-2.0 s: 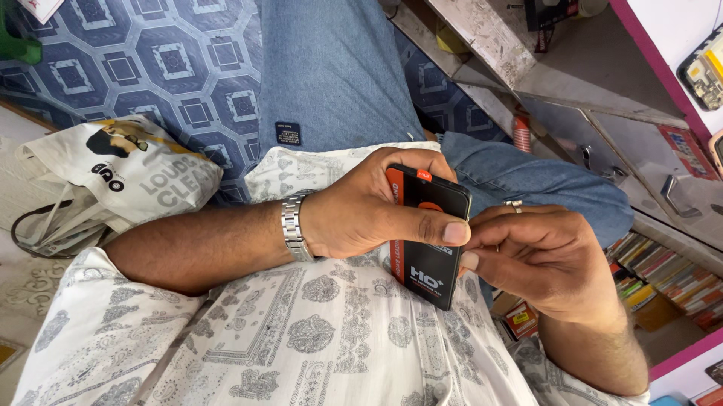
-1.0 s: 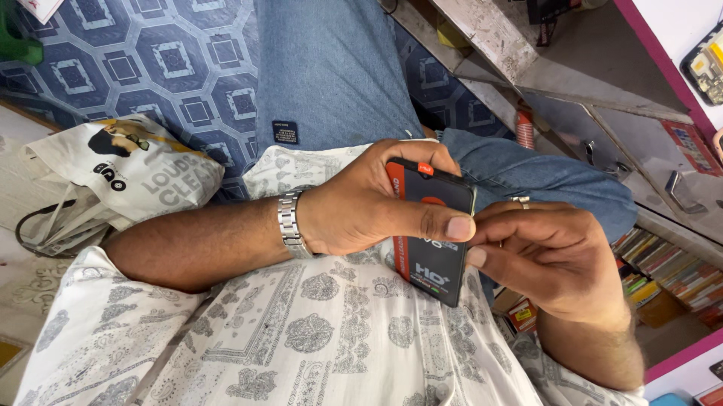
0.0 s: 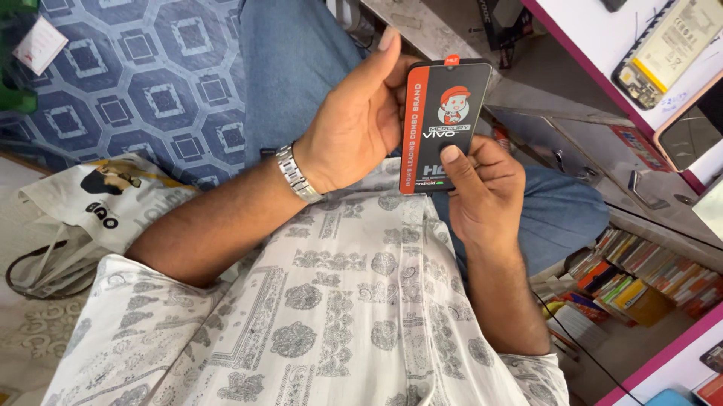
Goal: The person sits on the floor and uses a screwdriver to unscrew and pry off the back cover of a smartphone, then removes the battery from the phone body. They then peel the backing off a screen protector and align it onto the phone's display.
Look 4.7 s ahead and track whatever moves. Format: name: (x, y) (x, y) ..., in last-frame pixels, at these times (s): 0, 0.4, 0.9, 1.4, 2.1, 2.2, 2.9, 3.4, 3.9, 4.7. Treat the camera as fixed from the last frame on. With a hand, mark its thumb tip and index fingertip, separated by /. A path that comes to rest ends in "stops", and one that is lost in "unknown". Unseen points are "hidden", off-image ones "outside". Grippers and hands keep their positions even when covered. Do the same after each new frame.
smartphone with black and red printed screen film: (443, 129) (503, 32) (511, 6) (498, 16) (516, 32) (515, 23) outside (506, 9) (482, 13) (503, 11)
left hand: (401, 20)/(450, 56) outside outside outside outside outside outside outside outside outside
right hand: (463, 142)/(455, 136) (513, 61)/(495, 56) (523, 36)/(503, 30) (506, 48)/(508, 42) (580, 65)/(533, 64) (569, 53)/(519, 69) (464, 62)/(452, 66) (471, 67)/(459, 71) (451, 79)/(440, 77) (466, 79)/(457, 75)

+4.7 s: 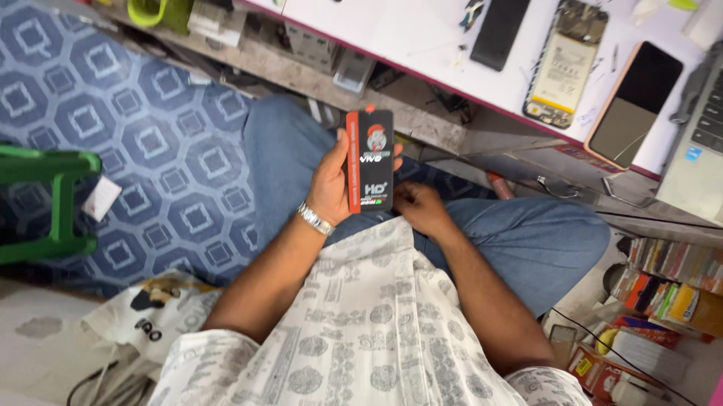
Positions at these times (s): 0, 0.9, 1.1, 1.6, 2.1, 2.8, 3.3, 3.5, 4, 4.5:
left hand: (341, 117)/(389, 115) (348, 120)/(397, 120) (347, 121)/(396, 120) (347, 124)/(396, 123) (349, 126)/(396, 124) (348, 128)/(394, 128) (346, 131)/(391, 129) stops

